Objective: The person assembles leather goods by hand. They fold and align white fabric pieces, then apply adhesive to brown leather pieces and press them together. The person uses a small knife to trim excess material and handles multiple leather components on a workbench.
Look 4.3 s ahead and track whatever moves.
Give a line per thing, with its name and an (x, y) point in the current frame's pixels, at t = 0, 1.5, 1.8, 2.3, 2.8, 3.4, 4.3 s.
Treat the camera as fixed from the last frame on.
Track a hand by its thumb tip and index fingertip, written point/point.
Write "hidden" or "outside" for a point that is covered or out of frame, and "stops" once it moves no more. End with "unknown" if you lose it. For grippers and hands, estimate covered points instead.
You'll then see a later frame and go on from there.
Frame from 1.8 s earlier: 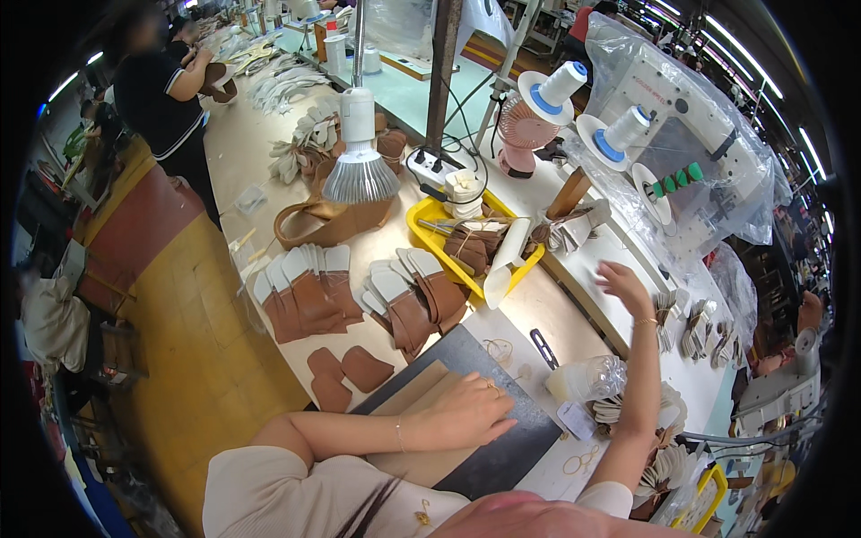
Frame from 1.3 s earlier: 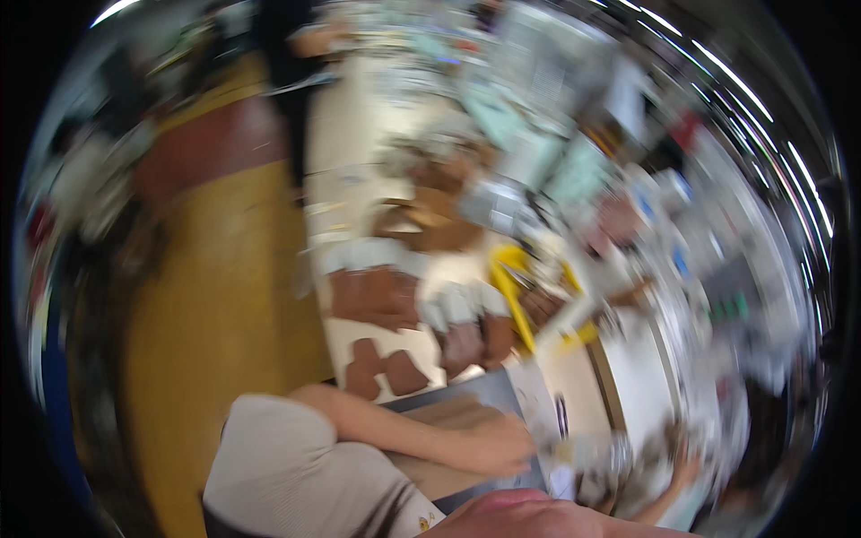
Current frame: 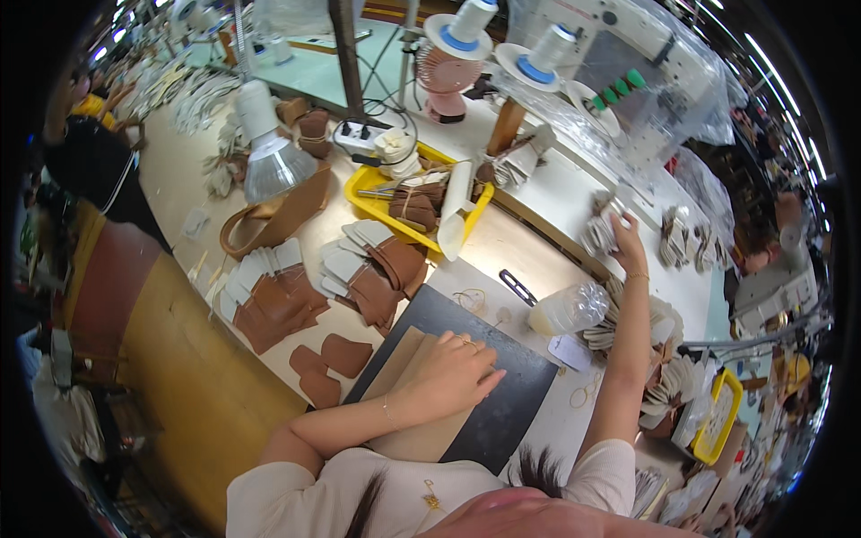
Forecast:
bundle of grey fabric pieces: (601, 226) (548, 164) (557, 185) stops
stack of white curved strips: hidden (632, 504) (632, 504) (627, 490) (631, 450) (620, 440) (621, 436)
curved tan cardboard sheet: (417, 397) (417, 397) (415, 390) (419, 385) (418, 375) (418, 377) (456, 382)
left hand: (499, 375)/(483, 369) (485, 365)/(473, 358) (478, 346)/(463, 340) (486, 341)/(468, 330) (482, 331)/(463, 322) (482, 334)/(462, 328) (440, 364)/(448, 336)
right hand: (612, 214)/(619, 214) (518, 187)/(524, 154) (677, 335)/(686, 324) (622, 488)/(642, 491) (621, 462)/(643, 446) (619, 461)/(632, 457) (394, 461)/(408, 438)

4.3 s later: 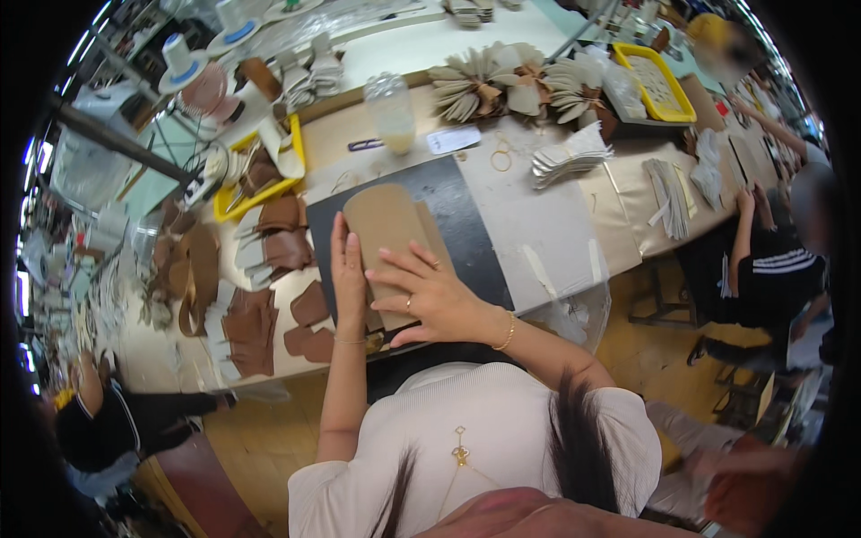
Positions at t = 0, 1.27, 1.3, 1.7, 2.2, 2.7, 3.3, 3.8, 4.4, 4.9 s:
curved tan cardboard sheet: (391, 242) (378, 19) (376, 24) (379, 38) (375, 40) (379, 37) (383, 41) (373, 47) stops
left hand: (349, 235)/(343, 217) (411, 274)/(401, 255) (411, 276)/(401, 257) (402, 276)/(392, 258) (400, 277)/(391, 259) (399, 278)/(391, 260) (405, 271)/(394, 251) (414, 262)/(403, 247) (255, 288)/(254, 279) (193, 303)/(187, 286)
right hand: (397, 337)/(382, 307) (423, 10)/outside (410, 17)/(399, 3) (396, 41)/(386, 25) (384, 61)/(396, 41) (382, 67)/(392, 39) (383, 56)/(385, 8) (386, 38)/outside (385, 223)/(370, 202) (385, 224)/(374, 203)

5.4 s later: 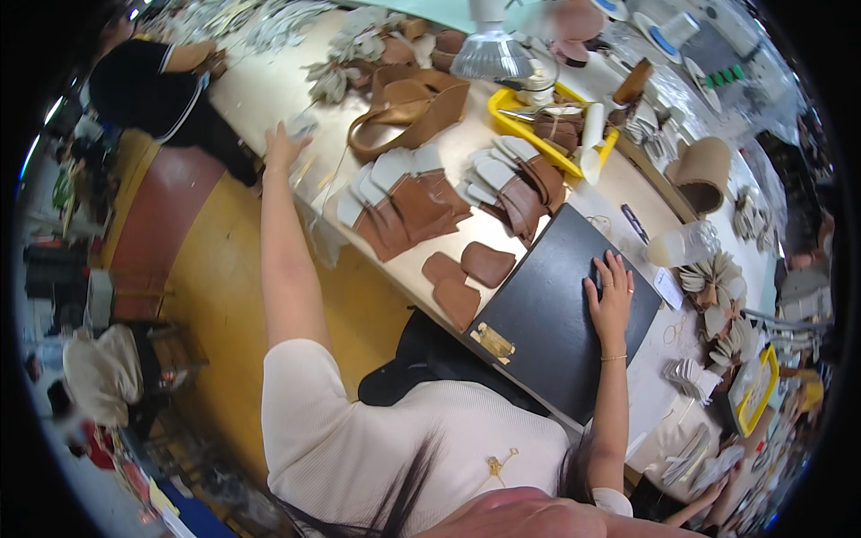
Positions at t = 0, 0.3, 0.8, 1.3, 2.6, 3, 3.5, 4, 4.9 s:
clear plastic needle box: (301, 128) (299, 129) (453, 245) (594, 352) (599, 395) (595, 400) (600, 390) stops
left hand: (308, 139)/(278, 123) (308, 141)/(283, 128) (382, 208)/(428, 180) (558, 303)/(586, 317) (582, 345)/(604, 362) (586, 347)/(598, 371) (591, 334)/(604, 362) (592, 330)/(601, 355) (585, 331)/(596, 348)
right hand: (589, 282)/(599, 260) (590, 281)/(600, 261) (572, 290)/(582, 269) (562, 364)/(579, 348) (651, 341)/(653, 335) (641, 341)/(644, 334) (651, 354)/(659, 348) (615, 385)/(622, 378) (613, 395)/(619, 387)

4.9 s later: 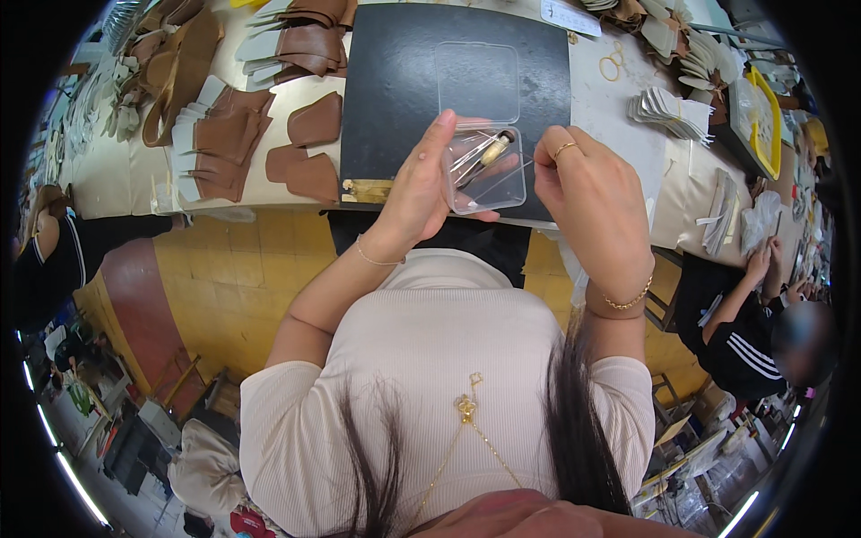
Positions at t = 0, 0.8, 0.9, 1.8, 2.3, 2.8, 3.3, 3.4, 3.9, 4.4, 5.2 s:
clear plastic needle box: (484, 169) (439, 152) (433, 153) (428, 136) (165, 165) (153, 170) (135, 176) stops
metal needle: hidden (605, 135) (613, 137) (601, 145) (532, 123) (494, 114) (475, 51) (477, 54) (470, 38) stops
white fabric sheet: outside outside outside outside outside outside outside outside outside (318, 18) (357, 88)
dark thread snips: outside outside outside outside outside outside outside outside outside outside (447, 104)
left hand: (442, 111)/(491, 124) (358, 93)/(452, 103) (353, 93)/(446, 100) (430, 155)/(425, 99) (152, 171)/(147, 182) (142, 174)/(139, 194) (241, 42)/(237, 35) outside outside (325, 40)/outside (366, 93)/(350, 58)
right hand: (550, 172)/(550, 158) (602, 133)/(583, 135) (599, 138)/(581, 136) (578, 141)/(564, 141) (480, 95)/(482, 95) (472, 102)/(473, 100) (473, 66)/(483, 51) (469, 67)/(480, 49) (466, 60)/(478, 44) outside (463, 114)/(463, 101)

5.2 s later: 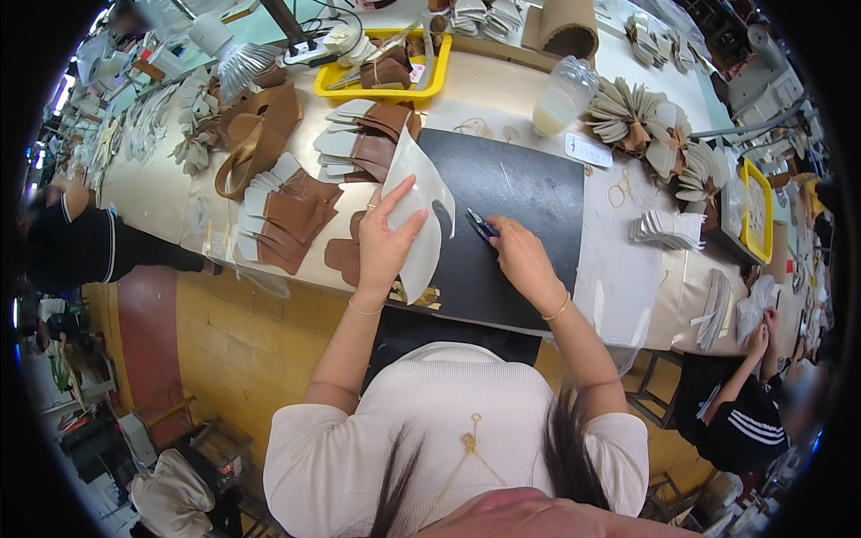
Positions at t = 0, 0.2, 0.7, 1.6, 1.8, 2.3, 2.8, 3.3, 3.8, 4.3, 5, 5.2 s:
white fabric sheet: (420, 208) (437, 216) (465, 237) (474, 254) (473, 248) (482, 263) (482, 270) (484, 279) (486, 285) (483, 285) stops
dark thread snips: (483, 227) (486, 249) (484, 246) (497, 252) (497, 256) (504, 252) (502, 249) (506, 246) (511, 261) (511, 261) (512, 251) (524, 234)
narrow white fabric strip: hidden hidden hidden hidden hidden hidden hidden hidden hidden hidden (528, 225) (545, 218)
left hand: (425, 213)/(416, 180) (443, 220)/(429, 179) (472, 244)/(466, 195) (489, 268)/(480, 209) (482, 257)/(476, 202) (489, 265)/(489, 206) (492, 273)/(490, 207) (494, 285)/(488, 207) (496, 290)/(488, 208) (495, 289)/(492, 210) (492, 297)/(492, 218) (487, 288)/(491, 211)
right hand: (495, 237)/(496, 226) (490, 245)/(484, 235) (490, 244)/(476, 237) (503, 246)/(490, 224) (505, 249)/(490, 244) (511, 247)/(497, 247) (510, 243)/(501, 249) (515, 236)/(507, 246) (515, 228)/(505, 232) (514, 228)/(507, 231) (512, 222)/(511, 231) (532, 213)/(532, 227)

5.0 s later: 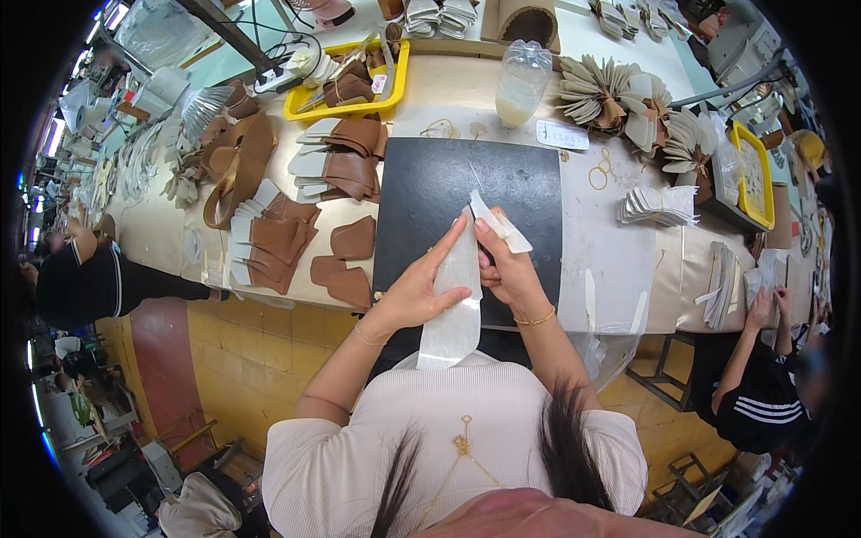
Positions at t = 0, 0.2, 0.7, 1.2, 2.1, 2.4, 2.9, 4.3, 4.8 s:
white fabric sheet: (453, 288) (449, 290) (378, 73) stops
dark thread snips: (484, 250) (495, 231) hidden hidden (477, 254) (475, 247) (474, 247) (501, 252) (497, 255)
narrow white fabric strip: (498, 222) (515, 212) (515, 234) (487, 223) (470, 240) (474, 227) (475, 229) (475, 234) (474, 259)
left hand: (469, 298)/(461, 219) (463, 291)/(457, 212) (387, 43)/(360, 16) (462, 211)/(457, 207) (458, 238)/(463, 223) (459, 238)/(467, 221) (465, 242)/(469, 223) (463, 243)/(468, 226) (456, 236)/(463, 228)
right hand: (479, 221)/(481, 230) (500, 209)/(503, 223) (497, 232)/(504, 242) (483, 231)/(494, 235) (478, 266)/(472, 231) (479, 258)/(472, 226) (480, 257)/(473, 227) (479, 244)/(479, 235) (476, 250)/(481, 244)

